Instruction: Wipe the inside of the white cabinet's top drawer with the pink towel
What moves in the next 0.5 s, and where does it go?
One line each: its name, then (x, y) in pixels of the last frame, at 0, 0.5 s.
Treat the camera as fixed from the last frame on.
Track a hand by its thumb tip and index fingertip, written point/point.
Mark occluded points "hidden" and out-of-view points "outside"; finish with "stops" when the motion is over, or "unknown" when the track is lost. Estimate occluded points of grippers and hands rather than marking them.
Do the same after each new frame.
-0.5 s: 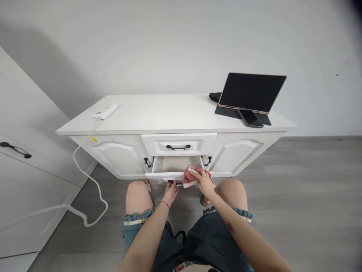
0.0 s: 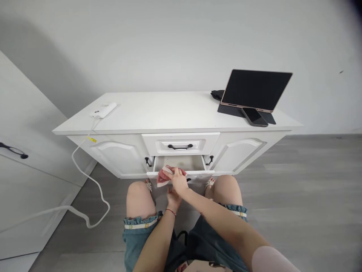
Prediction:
right hand: (171, 183)/(164, 171) (171, 188)/(166, 186)

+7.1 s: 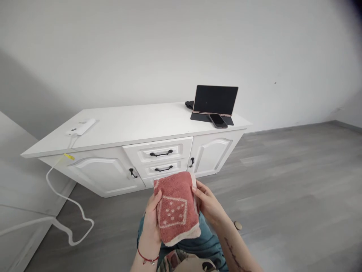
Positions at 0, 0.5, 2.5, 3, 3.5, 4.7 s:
pink patterned towel: (177, 207) (181, 211) (189, 183) (211, 185) (216, 163) (141, 175)
white drawer with black handle: (161, 152) (161, 152) (161, 152) (160, 151) (161, 154) (163, 183)

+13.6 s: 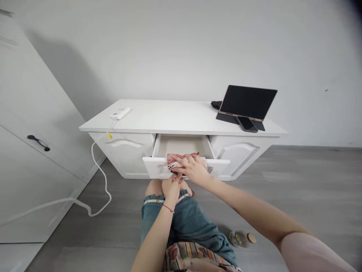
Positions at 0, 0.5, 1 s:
pink patterned towel: (182, 161) (150, 162) (201, 166)
right hand: (182, 172)/(171, 169) (153, 180)/(144, 167) (198, 177)/(191, 176)

